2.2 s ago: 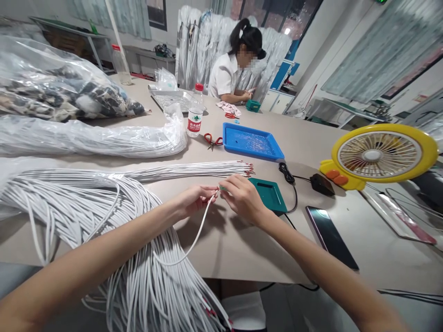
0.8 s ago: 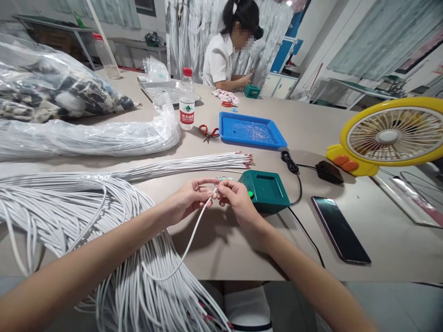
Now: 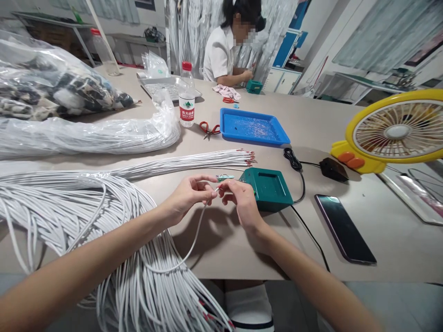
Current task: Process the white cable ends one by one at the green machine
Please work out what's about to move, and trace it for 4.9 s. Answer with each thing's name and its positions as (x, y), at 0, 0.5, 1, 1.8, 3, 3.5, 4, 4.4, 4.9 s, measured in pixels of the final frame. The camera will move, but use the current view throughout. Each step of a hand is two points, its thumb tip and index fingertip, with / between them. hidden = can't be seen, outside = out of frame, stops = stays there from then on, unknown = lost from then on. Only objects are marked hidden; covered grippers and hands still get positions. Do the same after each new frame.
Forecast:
white cable: (194, 243) (190, 242) (198, 244) (195, 242) (190, 241) (195, 234) (195, 237) (194, 237) (193, 233)
left hand: (220, 194)/(217, 183) (213, 193)/(216, 193) (221, 194)/(223, 187) (215, 186)/(217, 177) (214, 196)/(221, 192) (211, 187)/(212, 178) (212, 188)/(211, 181) (210, 190)/(208, 184) (209, 190)/(208, 182)
right hand: (228, 179)/(218, 190) (213, 186)/(214, 192) (219, 188)/(217, 193) (221, 188)/(217, 183) (218, 195)/(222, 200) (227, 184)/(229, 179) (227, 185)/(231, 186) (223, 188)/(226, 189) (238, 172)/(232, 169)

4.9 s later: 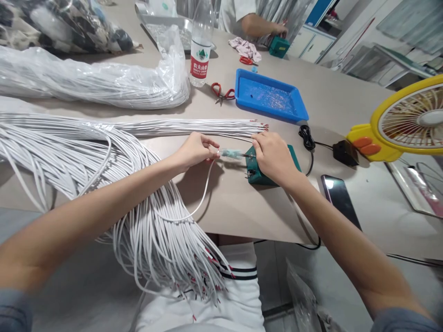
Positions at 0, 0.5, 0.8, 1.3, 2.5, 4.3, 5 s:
white cable: (204, 196) (207, 193) (220, 216) outside (188, 269) (138, 293) hidden
left hand: (223, 156)/(222, 149) (233, 149)/(232, 143) (250, 163)/(243, 163) outside (215, 262)/(207, 263) (142, 290)/(156, 277) (213, 135)/(206, 140)
right hand: (256, 141)/(249, 138) (336, 191)/(361, 185) (336, 202)/(366, 195) (334, 204)/(358, 197) (349, 208)/(349, 201) (331, 209)/(352, 199) (344, 193)/(367, 183)

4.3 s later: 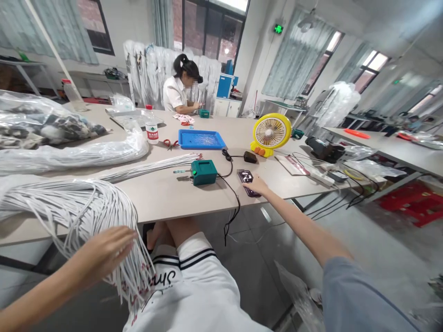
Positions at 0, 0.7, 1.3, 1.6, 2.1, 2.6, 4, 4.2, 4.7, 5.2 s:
white cable: hidden (161, 160) (161, 157) (150, 164) (163, 184) (167, 179) (165, 183) stops
left hand: (131, 240)/(139, 238) (165, 162)/(162, 167) (164, 156)/(163, 158) (184, 171)/(178, 177) (182, 164)/(180, 177) (181, 162)/(183, 170) (181, 165)/(179, 168) stops
right hand: (242, 183)/(252, 176) (244, 173)/(252, 165) (203, 161)/(204, 154) (208, 156)/(207, 152) (181, 160)/(179, 162) (179, 161)/(179, 166) (185, 160)/(183, 164) (181, 161)/(180, 162) (181, 163)/(183, 168) (181, 165)/(180, 159)

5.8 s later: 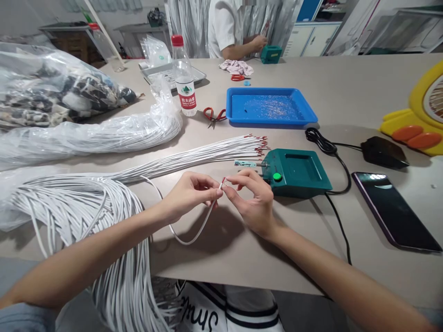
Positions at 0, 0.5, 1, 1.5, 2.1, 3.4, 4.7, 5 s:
white cable: (184, 243) (184, 244) (183, 246) (181, 246) (183, 246) (185, 245) (173, 245) (167, 242)
left hand: (227, 196)/(223, 196) (227, 198)/(221, 197) (228, 195)/(224, 200) (228, 195)/(223, 202) (227, 195)/(225, 201) (229, 199)/(227, 204) (225, 195)/(220, 201) (223, 193)/(220, 199)
right hand: (226, 187)/(225, 182) (223, 188)/(223, 189) (225, 187)/(225, 195) (227, 187)/(222, 182) (227, 186)/(226, 176) (224, 187)/(227, 194) (231, 187)/(225, 185) (232, 183)/(223, 186)

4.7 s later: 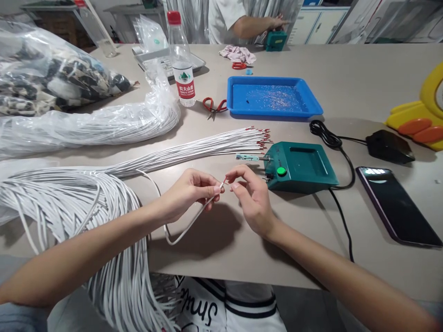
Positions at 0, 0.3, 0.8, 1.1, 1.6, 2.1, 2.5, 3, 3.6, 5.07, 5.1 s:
white cable: (172, 243) (166, 241) (171, 243) (177, 240) (172, 243) (181, 231) (179, 229) (181, 228) (179, 232) (178, 268) (177, 275)
left hand: (228, 191)/(222, 197) (225, 189)/(222, 194) (225, 187)/(222, 193) (225, 183)/(222, 188) (224, 187)/(218, 195) (216, 184)/(221, 188) (215, 168)/(213, 174) (209, 171)/(217, 158) (214, 177)/(221, 167) (203, 216)/(217, 212) (203, 229)/(219, 223)
right hand: (234, 182)/(226, 180) (235, 178)/(225, 181) (233, 183)/(220, 176) (237, 184)/(222, 179) (229, 186)/(215, 186) (224, 185)/(231, 195) (243, 160)/(238, 156) (250, 159)/(250, 158) (238, 169)/(246, 172) (220, 190)/(210, 192) (220, 190)/(210, 192)

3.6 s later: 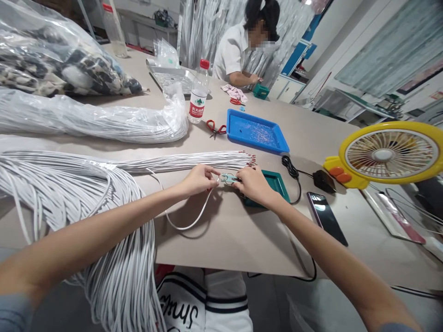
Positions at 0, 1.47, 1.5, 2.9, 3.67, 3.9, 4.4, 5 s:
white cable: (181, 229) (200, 247) (200, 251) hidden hidden hidden hidden hidden
white cable: hidden hidden hidden hidden (187, 163) (222, 209) (202, 237) (200, 245)
left hand: (217, 184)/(222, 177) (245, 200)/(248, 200) (247, 206)/(251, 205) unknown
right hand: (234, 181)/(239, 184) (222, 195)/(214, 196) (222, 195)/(214, 196) (217, 201)/(208, 202) (217, 205)/(208, 205) (217, 206)/(208, 205) (234, 188)/(224, 190) (236, 185)/(231, 191)

